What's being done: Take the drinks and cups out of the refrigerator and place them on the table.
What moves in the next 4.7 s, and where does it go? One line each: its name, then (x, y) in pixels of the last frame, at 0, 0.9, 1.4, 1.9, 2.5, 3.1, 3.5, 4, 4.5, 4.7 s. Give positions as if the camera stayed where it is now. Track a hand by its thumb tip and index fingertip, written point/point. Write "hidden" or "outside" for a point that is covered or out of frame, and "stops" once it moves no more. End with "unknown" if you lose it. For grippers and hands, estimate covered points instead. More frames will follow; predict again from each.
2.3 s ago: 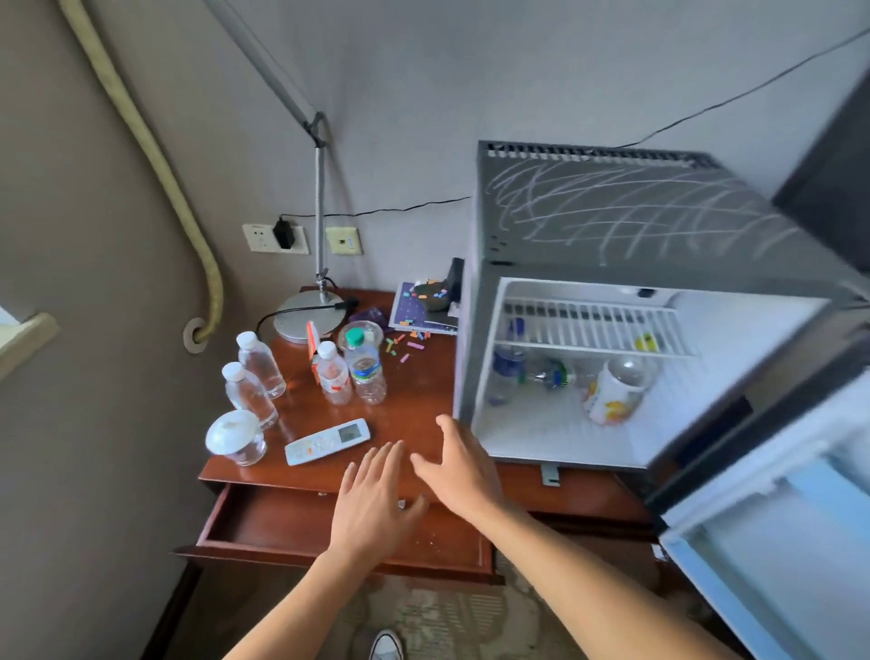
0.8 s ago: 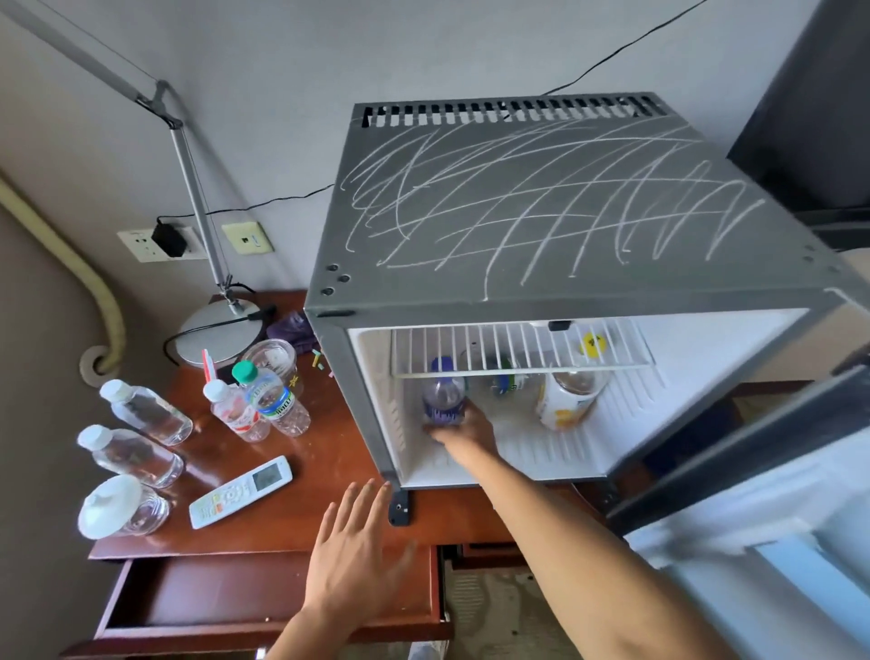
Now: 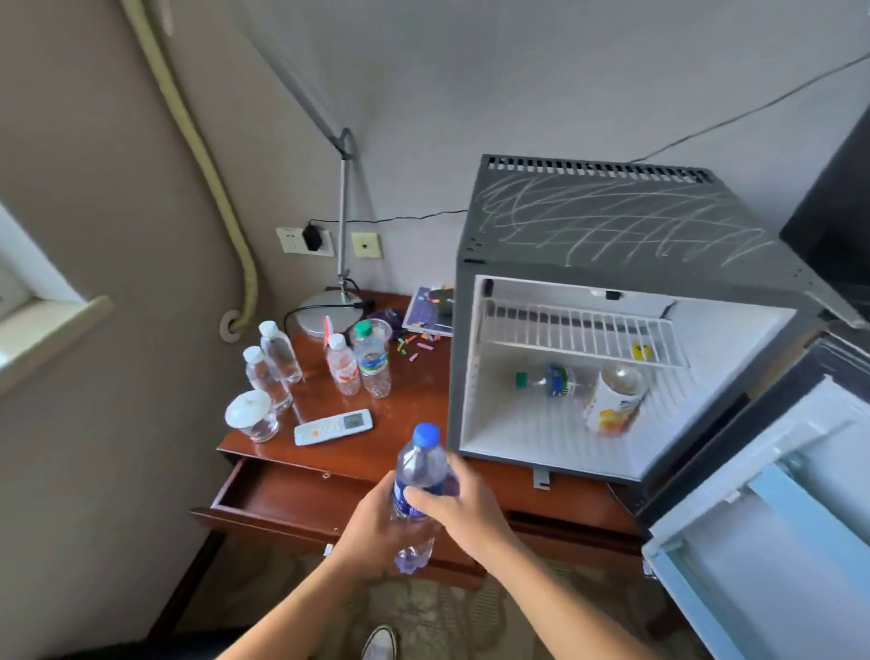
blue-capped water bottle: (419, 495) (282, 369) (286, 377) (293, 382) stops
yellow-capped juice bottle: (618, 395) (618, 395) (618, 395) (618, 395) (618, 395) (618, 395) (618, 395) (619, 402) (565, 480) (509, 506)
left hand: (424, 527)/(419, 493) (281, 431)/(263, 395) (269, 426)/(253, 390) (283, 438)/(266, 398) (441, 552)/(417, 473) (577, 507)/(564, 439) (599, 438)/(579, 398) (633, 409)/(597, 385) (580, 505)/(556, 466) (523, 543)/(500, 491)
right hand: (403, 496)/(417, 459) (279, 348)/(281, 338) (277, 353)/(278, 344) (270, 374)/(272, 351) (399, 505)/(404, 457) (568, 475)/(589, 447) (592, 463)/(610, 434) (611, 467)/(623, 436) (578, 516)/(602, 465) (516, 523)/(542, 479)

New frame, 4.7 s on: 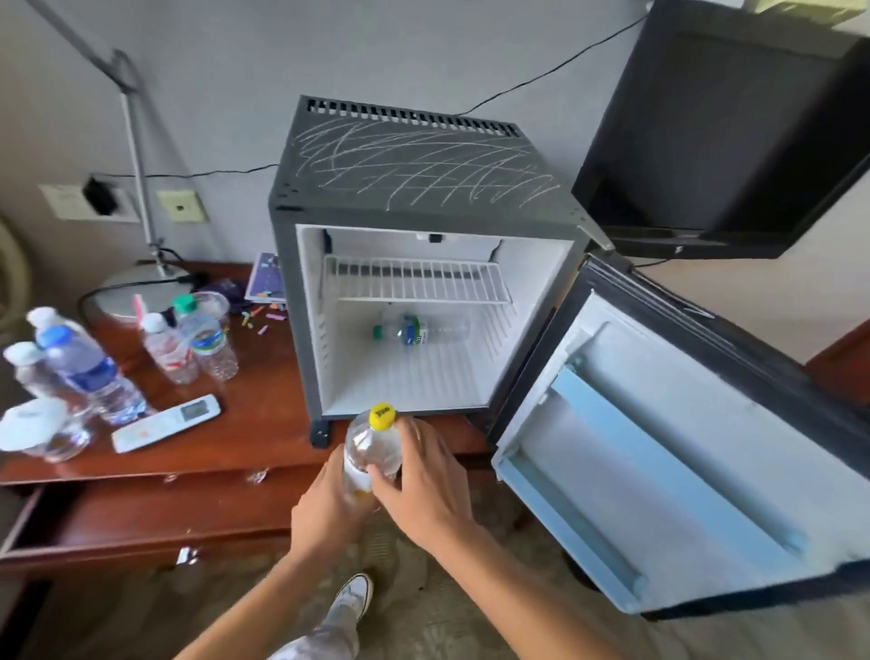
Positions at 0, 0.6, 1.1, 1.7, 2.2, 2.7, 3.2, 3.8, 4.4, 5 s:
yellow-capped juice bottle: (370, 455) (220, 474) (227, 394) stops
green-capped clear bottle: (416, 331) (416, 331) (416, 331) (416, 331) (416, 331) (416, 331) (417, 362) (339, 455) (171, 458) (161, 406)
left hand: (383, 485)/(359, 443) (240, 513)/(179, 460) (122, 457)/(101, 425) (186, 453)/(169, 418) (356, 493)/(325, 455) (407, 422)/(381, 382) (405, 427)/(382, 389) (371, 497)/(329, 448) (216, 496)/(149, 445) (136, 455)/(79, 415)
right hand: (370, 467)/(392, 421) (200, 436)/(226, 414) (209, 361)/(226, 351) (206, 404)/(225, 373) (364, 472)/(368, 437) (410, 372)/(418, 338) (409, 379)/(413, 352) (316, 483)/(330, 441) (151, 424)/(176, 406) (138, 376)/(163, 362)

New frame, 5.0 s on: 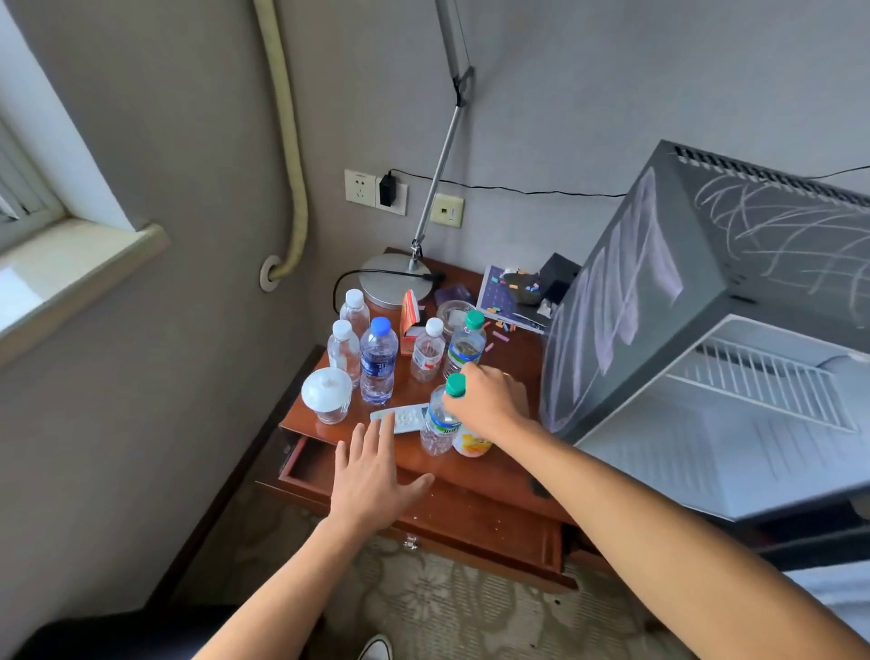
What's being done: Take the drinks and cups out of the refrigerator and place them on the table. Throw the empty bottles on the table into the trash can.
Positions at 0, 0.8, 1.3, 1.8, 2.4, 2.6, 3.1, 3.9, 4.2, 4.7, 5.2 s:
mini fridge door: (829, 578) (829, 578) (829, 578) (829, 578) (829, 578) (829, 578) outside (744, 472) (740, 455) stops
left hand: (433, 465)/(387, 406) (436, 460)/(398, 396) (437, 474)/(403, 411) (581, 616)/(541, 517) outside outside outside outside/(805, 374) (834, 420)/(779, 314) (830, 510)/(764, 378) outside
right hand: (450, 391)/(466, 381) (445, 400)/(463, 376) (494, 429)/(505, 393) (662, 592)/(673, 532) outside outside outside outside (847, 416)/outside (851, 456)/outside outside

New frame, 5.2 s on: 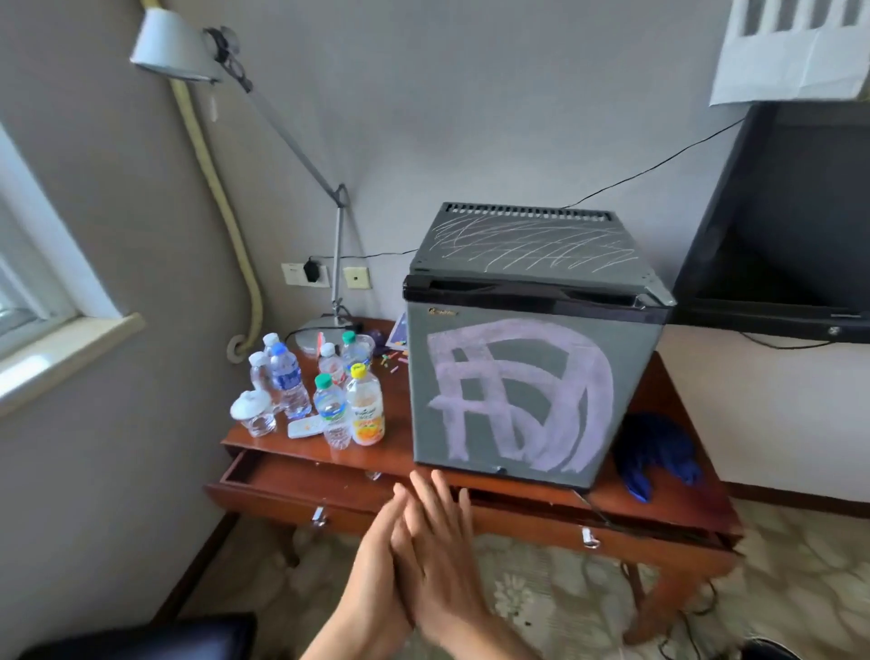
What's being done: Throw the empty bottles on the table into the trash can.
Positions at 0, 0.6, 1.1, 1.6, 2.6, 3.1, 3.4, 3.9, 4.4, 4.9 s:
green-capped clear bottle: (332, 411) (332, 411) (326, 418) (370, 493) outside outside outside outside outside outside
left hand: (410, 497)/(441, 485) (286, 488)/(297, 503) (249, 475)/(248, 464) (359, 512)/(368, 474) outside outside/(826, 633) outside/(805, 644) outside/(818, 628) outside outside
right hand: (392, 522)/(390, 495) (330, 470)/(324, 462) (320, 392)/(321, 380) (347, 460)/(358, 450) outside outside outside outside outside outside

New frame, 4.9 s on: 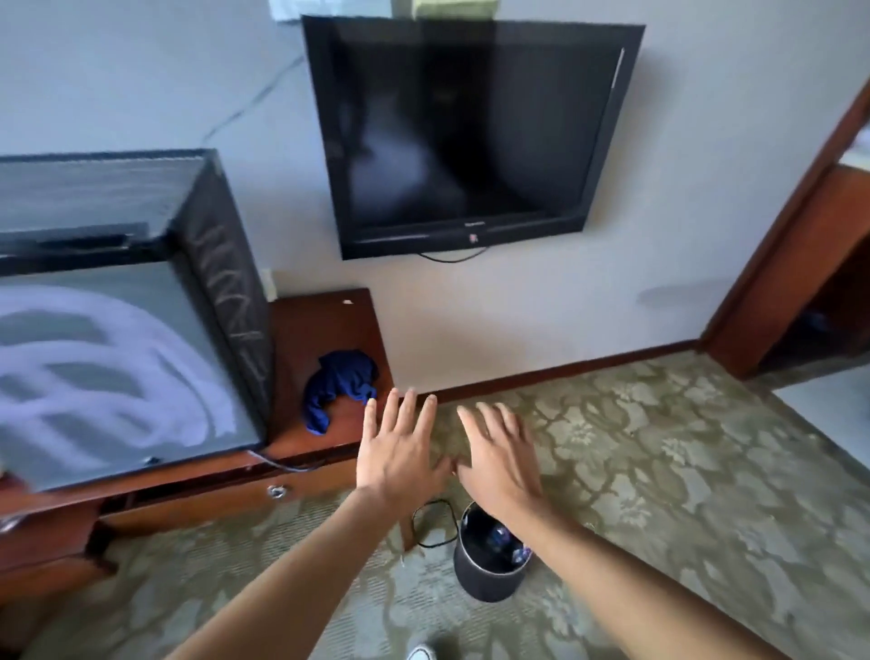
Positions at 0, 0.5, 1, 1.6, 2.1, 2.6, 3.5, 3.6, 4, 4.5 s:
yellow-capped juice bottle: outside outside outside outside outside outside outside (341, 643) (510, 562) (522, 509)
left hand: (452, 449)/(429, 390) (178, 578)/(132, 499) outside outside outside outside outside/(273, 573) outside/(334, 550) (490, 564)/(468, 489) (490, 501)/(468, 463)
right hand: (457, 467)/(465, 415) (206, 585)/(212, 508) outside outside outside outside (248, 627)/(274, 600) (336, 606)/(355, 587) (520, 548)/(531, 541) (534, 511)/(539, 499)

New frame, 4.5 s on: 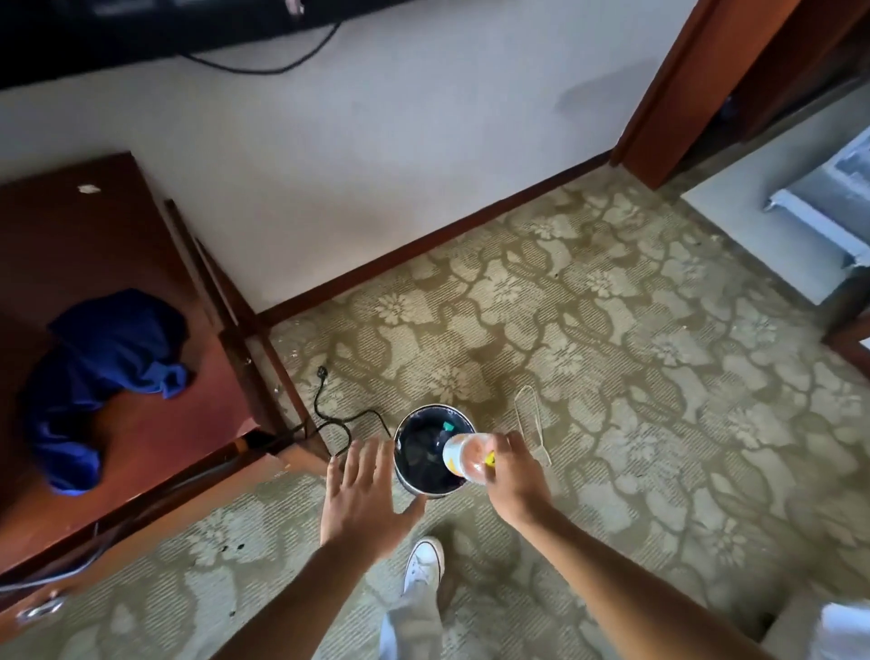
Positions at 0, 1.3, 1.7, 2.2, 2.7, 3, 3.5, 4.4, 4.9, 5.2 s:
yellow-capped juice bottle: (469, 456) (453, 466) stops
left hand: (427, 489)/(383, 431) (441, 420)/(410, 372) (470, 513)/(387, 434) unknown
right hand: (488, 467)/(491, 444) (458, 438)/(466, 406) (470, 516)/(476, 435) unknown

